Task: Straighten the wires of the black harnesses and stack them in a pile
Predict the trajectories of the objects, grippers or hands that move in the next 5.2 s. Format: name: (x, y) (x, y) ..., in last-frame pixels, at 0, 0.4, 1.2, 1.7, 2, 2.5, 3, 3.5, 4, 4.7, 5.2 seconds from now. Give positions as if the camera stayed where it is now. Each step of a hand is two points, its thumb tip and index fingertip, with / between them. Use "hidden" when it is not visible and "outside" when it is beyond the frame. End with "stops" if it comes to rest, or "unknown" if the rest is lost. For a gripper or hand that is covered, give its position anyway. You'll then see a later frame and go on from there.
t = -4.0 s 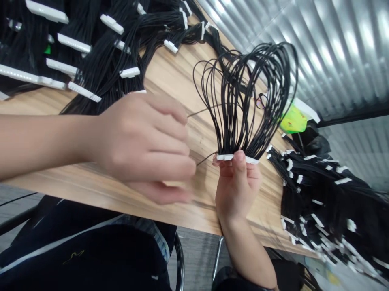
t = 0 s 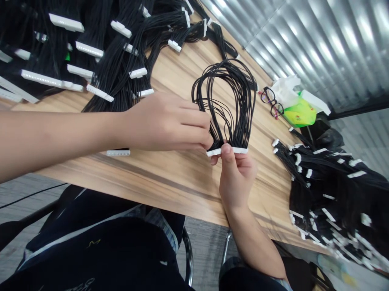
black wire harness with white connectors: (225, 109) (219, 107) (248, 94) (202, 97) (191, 103) (180, 115) (234, 102) (232, 103) (227, 105) (250, 99) (260, 91)
left hand: (210, 142)/(202, 146) (204, 147)/(181, 142) (206, 111)/(195, 117) (214, 102)/(213, 107) (220, 120)/(201, 122) (205, 145)/(194, 145) (198, 110)/(203, 104) (208, 124)/(203, 136) (209, 141)/(205, 140) (203, 138)/(188, 147) (210, 141)/(206, 143)
right hand: (222, 142)/(216, 153) (219, 139)/(214, 151) (236, 149)/(227, 149) (206, 153)/(203, 157) (204, 160)/(199, 166) (198, 168)/(201, 175) (238, 138)/(226, 150) (233, 142)/(221, 150) (225, 140)/(217, 150) (247, 132)/(235, 143) (244, 150)/(232, 150)

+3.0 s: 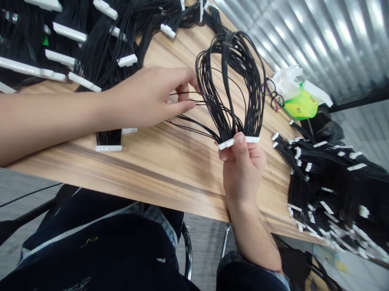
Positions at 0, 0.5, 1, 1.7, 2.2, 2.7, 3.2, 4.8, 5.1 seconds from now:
black wire harness with white connectors: (231, 91) (229, 91) (224, 95) (249, 86) (260, 76) (236, 91) (223, 99) (221, 85) (211, 92)
left hand: (193, 102)/(199, 95) (203, 115)/(199, 129) (205, 134)/(202, 134) (198, 130)/(183, 141) (205, 133)/(202, 137) (203, 128)/(207, 133) (203, 135)/(198, 134) (204, 83)/(196, 94) (208, 83)/(207, 90)
right hand: (236, 131)/(223, 143) (230, 135)/(218, 143) (222, 133)/(213, 144) (245, 124)/(233, 137) (242, 143)/(229, 144) (233, 140)/(222, 139) (223, 135)/(214, 139) (210, 137)/(207, 149) (202, 139)/(203, 154)

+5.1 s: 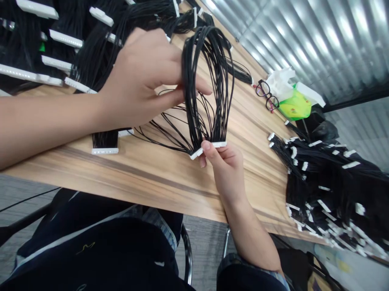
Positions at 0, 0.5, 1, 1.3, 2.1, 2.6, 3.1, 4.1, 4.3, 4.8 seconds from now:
black wire harness with white connectors: (205, 95) (178, 111) (167, 111) (149, 125) (150, 116) (154, 118) (231, 93) (212, 104) stops
left hand: (201, 87)/(202, 93) (196, 123)/(193, 129) (199, 135)/(191, 139) (187, 150)/(180, 149) (193, 153)/(201, 158) (194, 151)/(192, 158) (190, 103)/(194, 104) (201, 121)/(189, 137) (198, 125)/(191, 132) (201, 145)/(182, 135)
right hand: (198, 141)/(199, 156) (189, 155)/(192, 169) (190, 165)/(189, 173) (185, 178)/(188, 185) (182, 170)/(184, 180) (184, 167)/(183, 175) (229, 136)/(219, 144) (212, 135)/(207, 145) (211, 136)/(206, 143) (215, 133)/(208, 144)

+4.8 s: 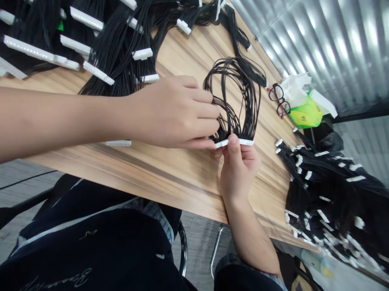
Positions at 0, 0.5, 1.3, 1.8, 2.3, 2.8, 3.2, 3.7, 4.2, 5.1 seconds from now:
black wire harness with white connectors: (233, 103) (249, 96) (233, 103) (229, 103) (244, 98) (239, 99) (234, 100) (193, 109) (181, 102) (184, 117)
left hand: (218, 145)/(196, 132) (215, 135)/(201, 145) unknown
right hand: (230, 134)/(221, 144) (241, 132)/(232, 142) (228, 137)/(221, 142) (225, 135)/(216, 141) (238, 131)/(227, 141) (232, 134)/(225, 142) (231, 135)/(222, 144) (207, 147)/(203, 156) (206, 152)/(202, 162) (201, 159)/(199, 170)

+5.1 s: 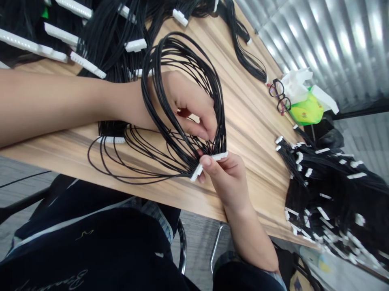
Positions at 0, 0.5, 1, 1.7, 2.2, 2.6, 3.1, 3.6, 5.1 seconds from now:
black wire harness with white connectors: (179, 112) (254, 85) (233, 93) (233, 94) (226, 97) (227, 95) (231, 97) (256, 90) (189, 101)
left hand: (211, 139)/(206, 140) (216, 127)/(208, 128) unknown
right hand: (197, 156)/(196, 168) (243, 127)/(230, 141) (227, 130)/(217, 139) (230, 129)/(219, 134) (223, 130)/(213, 135) (226, 128)/(213, 135) (226, 128)/(214, 136) (250, 125)/(233, 135) (202, 146)/(197, 165)

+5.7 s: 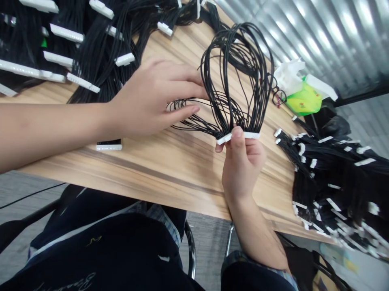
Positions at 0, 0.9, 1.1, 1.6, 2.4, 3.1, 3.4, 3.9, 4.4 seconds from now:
black wire harness with white connectors: (234, 87) (222, 94) (221, 94) (203, 103) (228, 93) (210, 95) (182, 104) (176, 106) (183, 106)
left hand: (199, 106)/(206, 100) (206, 117)/(210, 130) (207, 121)/(207, 132) (198, 131)/(191, 135) (198, 126)/(185, 132) (200, 87)/(204, 91) (200, 110)/(203, 118) (204, 124)/(202, 131) (204, 116)/(204, 119)
right hand: (235, 125)/(222, 138) (222, 126)/(210, 141) (220, 126)/(210, 139) (205, 131)/(201, 142) (231, 122)/(220, 135) (209, 130)/(202, 145) (196, 139)/(195, 156) (191, 144)/(192, 160) (206, 137)/(197, 147)

